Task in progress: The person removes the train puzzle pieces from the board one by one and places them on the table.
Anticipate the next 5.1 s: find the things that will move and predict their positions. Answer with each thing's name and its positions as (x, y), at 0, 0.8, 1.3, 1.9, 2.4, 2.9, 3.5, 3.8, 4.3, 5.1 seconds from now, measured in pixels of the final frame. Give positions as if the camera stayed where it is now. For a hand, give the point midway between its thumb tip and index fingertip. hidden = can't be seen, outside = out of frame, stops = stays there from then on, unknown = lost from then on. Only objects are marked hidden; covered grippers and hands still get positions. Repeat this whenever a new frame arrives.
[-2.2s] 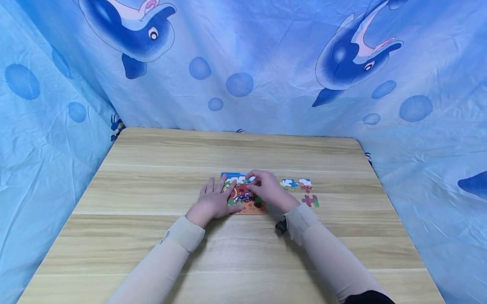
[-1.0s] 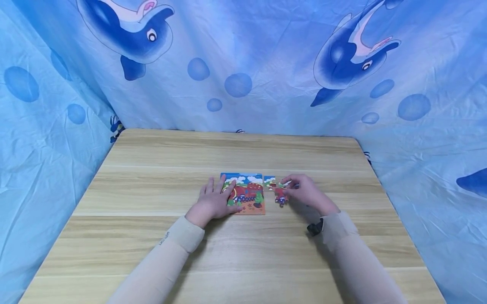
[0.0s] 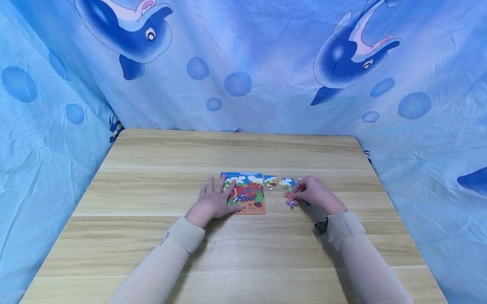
right hand: (290, 197) (290, 197) (285, 192) (270, 185) (257, 184) (244, 190) (229, 194) stops

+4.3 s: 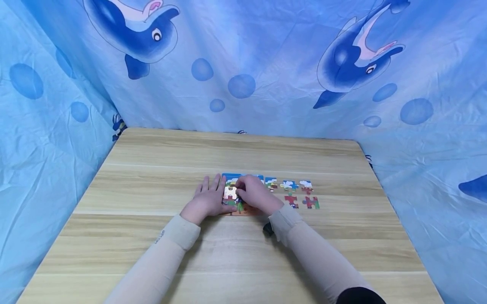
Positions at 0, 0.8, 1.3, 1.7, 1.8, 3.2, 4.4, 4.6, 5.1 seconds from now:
puzzle piece with train face: (231, 193) (230, 193) (243, 190) (259, 191) (263, 191) (272, 197) stops
right hand: (230, 190) (230, 191) (243, 189) (260, 189) (263, 190) (270, 197) (264, 189) (259, 192) (251, 208)

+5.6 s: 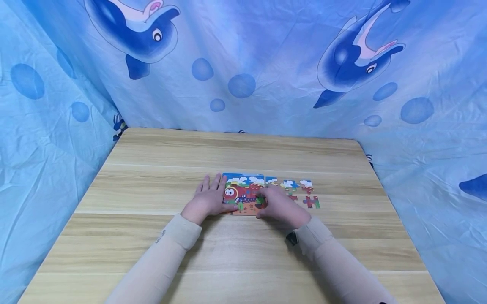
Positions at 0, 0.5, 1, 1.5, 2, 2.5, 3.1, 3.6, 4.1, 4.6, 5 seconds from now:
corner puzzle piece with rock and cactus: (259, 207) (259, 207) (258, 206) (263, 204) (286, 207) (308, 215) (318, 219) stops
right hand: (250, 207) (251, 207) (252, 203) (259, 198) (283, 201) (306, 210) (316, 219) (317, 217) (311, 206) (288, 197) (268, 200)

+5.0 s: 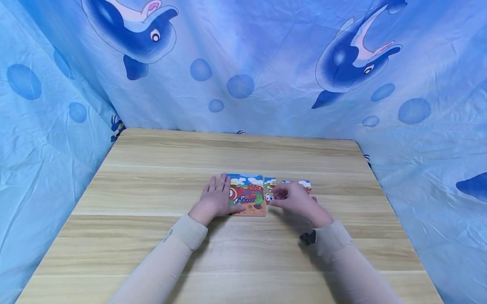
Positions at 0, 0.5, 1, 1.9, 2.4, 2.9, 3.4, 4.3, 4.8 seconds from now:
edge puzzle piece with wheels, cactus and sand: (247, 209) (247, 209) (247, 209) (247, 209) (242, 209) (241, 207) (263, 204) (292, 219) (293, 219)
right hand: (267, 200) (248, 206) (244, 212) (243, 214) (239, 209) (242, 205) (264, 203) (295, 218) (293, 219)

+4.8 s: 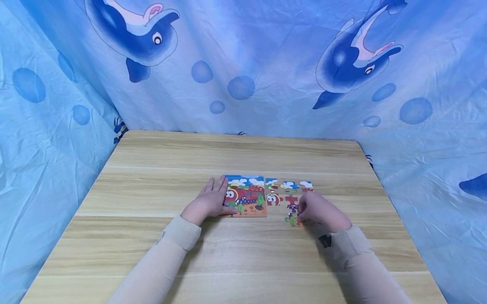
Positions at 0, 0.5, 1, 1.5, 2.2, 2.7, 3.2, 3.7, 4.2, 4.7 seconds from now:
corner puzzle piece with green cactus: (231, 206) (231, 206) (231, 206) (231, 206) (231, 206) (229, 206) (229, 205) (244, 205) (258, 207) (271, 213)
right hand: (295, 219) (292, 213) (267, 203) (248, 199) (230, 204) (225, 206) (225, 201) (240, 198) (254, 199) (267, 204)

